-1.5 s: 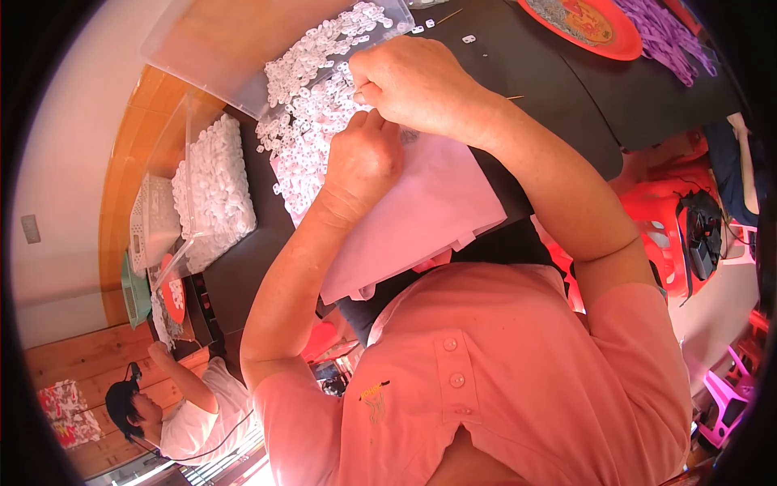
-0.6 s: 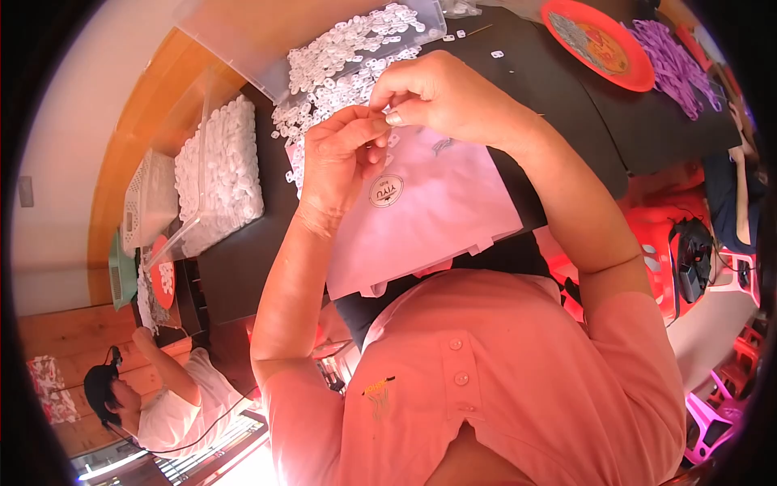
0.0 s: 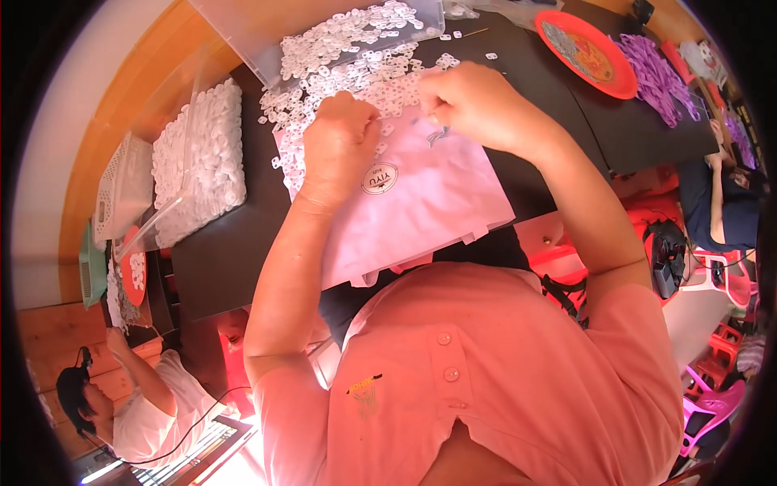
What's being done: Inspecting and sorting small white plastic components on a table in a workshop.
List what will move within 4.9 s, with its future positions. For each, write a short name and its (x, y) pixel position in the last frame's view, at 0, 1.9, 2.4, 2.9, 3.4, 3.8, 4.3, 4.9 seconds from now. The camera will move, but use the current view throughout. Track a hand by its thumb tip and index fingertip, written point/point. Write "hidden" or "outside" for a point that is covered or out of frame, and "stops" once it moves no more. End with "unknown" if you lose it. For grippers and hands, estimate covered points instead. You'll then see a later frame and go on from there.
small white plastic buckle base: hidden (376, 96) (375, 99) (371, 100) (371, 109) (374, 102) (377, 104) (320, 96)
left hand: (378, 122)/(373, 121) (361, 100)/(367, 102) (363, 104)/(366, 107) (364, 105)/(366, 108) (365, 108)/(367, 113) (362, 104)/(364, 110) (366, 107)/(370, 111) (286, 92)/(293, 92)
right hand: (436, 110)/(440, 109) (386, 89)/(378, 85) (388, 94)/(379, 87) (390, 98)/(381, 90) (384, 103)/(377, 99) (388, 95)/(377, 89) (391, 96)/(382, 90) (391, 70)/(387, 65)

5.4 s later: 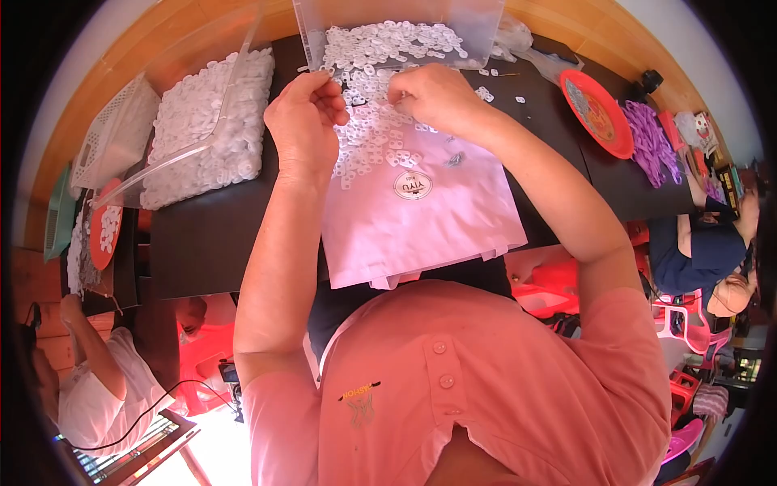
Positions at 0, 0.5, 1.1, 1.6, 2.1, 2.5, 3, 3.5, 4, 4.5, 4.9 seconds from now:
small white plastic buckle base: (330, 73) (318, 69) hidden hidden hidden (370, 80) (387, 88) (391, 90) (406, 98) (410, 105) (413, 111)
white plastic buckle cap: hidden hidden hidden (346, 130) (355, 133) (406, 81) (408, 78) (404, 82) (408, 88) (409, 95) (412, 104)
left hand: (322, 74)/(329, 80) (310, 76)/(318, 80) (322, 78)/(328, 83) (331, 81)/(347, 83) (338, 84)/(351, 83) (369, 83)/(374, 86) (386, 93)/(388, 95) (389, 95)/(391, 97) (404, 97)/(397, 84) (417, 110)/(406, 83) (421, 119)/(407, 93)
right hand: (404, 103)/(399, 99) (394, 83)/(391, 79) (378, 70)/(374, 65) (344, 145)/(341, 138) (355, 138)/(349, 137) (409, 81)/(400, 81) (418, 76)/(408, 73) (414, 82)/(404, 78) (421, 84)/(411, 83) (420, 86)/(414, 97) (423, 90)/(420, 110)

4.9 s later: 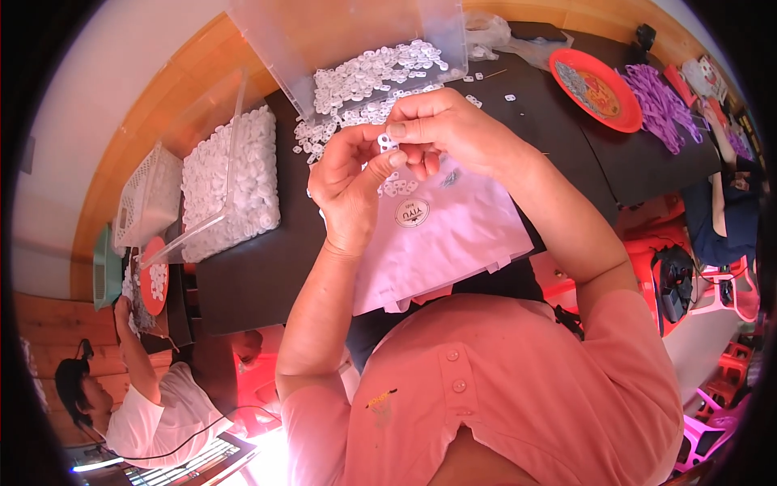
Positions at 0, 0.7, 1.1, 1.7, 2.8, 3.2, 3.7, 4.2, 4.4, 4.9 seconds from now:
small white plastic buckle base: (388, 148) (374, 161) (190, 142) hidden hidden hidden hidden hidden hidden hidden
white plastic buckle cap: (386, 142) (373, 158) (189, 139) hidden hidden hidden hidden hidden hidden hidden
left hand: (399, 153)/(380, 132) (392, 162)/(373, 145) (201, 144)/(185, 140) (427, 171)/(423, 164) (429, 186)/(427, 183) (428, 187)/(429, 183) (426, 188)/(428, 184) (426, 189)/(425, 183) (421, 181)/(422, 173) (422, 177)/(420, 171)
right hand: (390, 128)/(395, 145) (383, 147)/(389, 165) (428, 68)/(430, 91) (438, 94)/(440, 106) (431, 102)/(435, 111) (429, 104)/(434, 113) (430, 105)/(435, 110) (432, 102)/(436, 108) (434, 129)/(440, 129) (437, 158)/(440, 154)

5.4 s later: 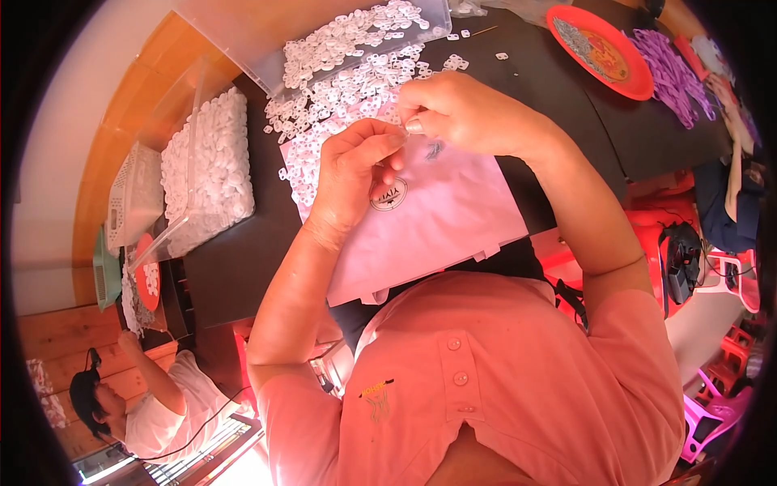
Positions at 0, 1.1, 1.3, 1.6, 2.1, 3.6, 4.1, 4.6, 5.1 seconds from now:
left hand: (394, 140)/(401, 143) (418, 162)/(422, 156) (417, 163)/(420, 158) (413, 164)/(411, 156) (397, 140)/(396, 143) (398, 146)/(401, 132) (404, 129)/(409, 120) (404, 120)/(401, 122) (370, 102)/(380, 108)
right hand: (415, 125)/(417, 122) (425, 105)/(420, 102) (421, 102)/(419, 100) (420, 95)/(419, 93) (421, 128)/(420, 121) (446, 122)/(431, 124) (446, 120)/(438, 122) (435, 105)/(422, 103) (396, 98)/(390, 94)

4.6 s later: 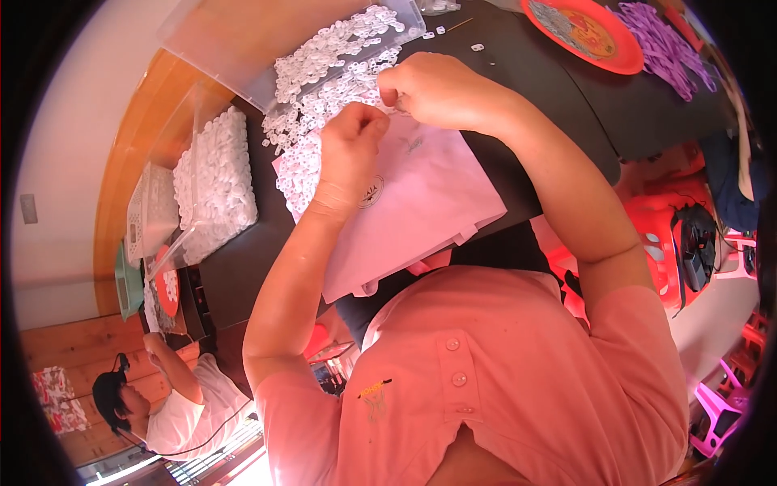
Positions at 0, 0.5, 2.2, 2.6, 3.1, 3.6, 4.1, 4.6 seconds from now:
small white plastic buckle base: hidden (368, 120) (356, 121) (348, 124) (338, 127) (343, 130) stops
left hand: (385, 122)/(383, 124) (345, 110)/(355, 114) (354, 126)/(354, 122) (355, 132)/(348, 133) (346, 130)/(347, 132) (329, 130)/(335, 126) (329, 134)/(331, 127) (331, 137)/(330, 132)
right hand: (411, 104)/(400, 104) (367, 104)/(360, 101) (352, 102)/(348, 102) (342, 114)/(336, 116) (341, 118)/(338, 117) (351, 118)/(342, 118) stops

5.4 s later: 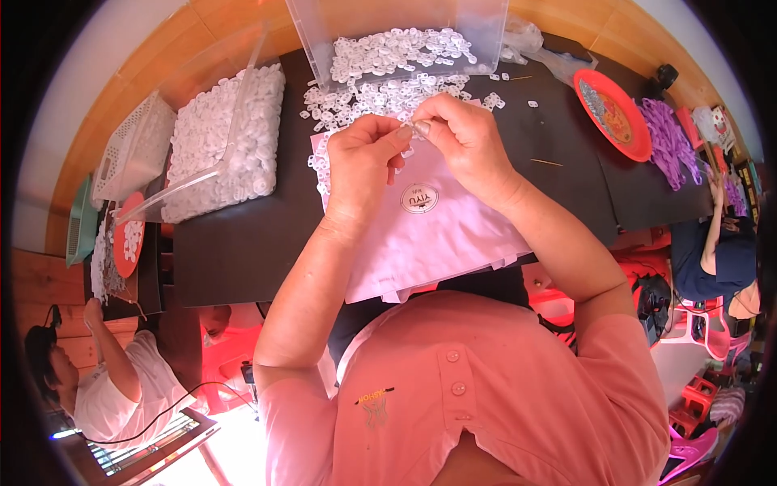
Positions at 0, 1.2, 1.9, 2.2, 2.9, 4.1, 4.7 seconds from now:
small white plastic buckle base: (415, 128) (291, 87) (416, 155) (458, 184) (457, 192) (363, 107) (355, 100)
white plastic buckle cap: hidden hidden hidden hidden hidden (382, 129) (364, 157)
left hand: (406, 130)/(405, 134) (290, 94)/(298, 94) (377, 127)/(384, 130) (459, 188)/(454, 190) (458, 190)/(452, 193) (352, 108)/(361, 107) (345, 104)/(356, 102)
right hand: (431, 125)/(424, 122) (383, 165)/(370, 158) (406, 94)/(398, 87) (407, 89)/(397, 86) (406, 73)/(403, 71) (386, 122)/(384, 126) (366, 160)/(361, 153)

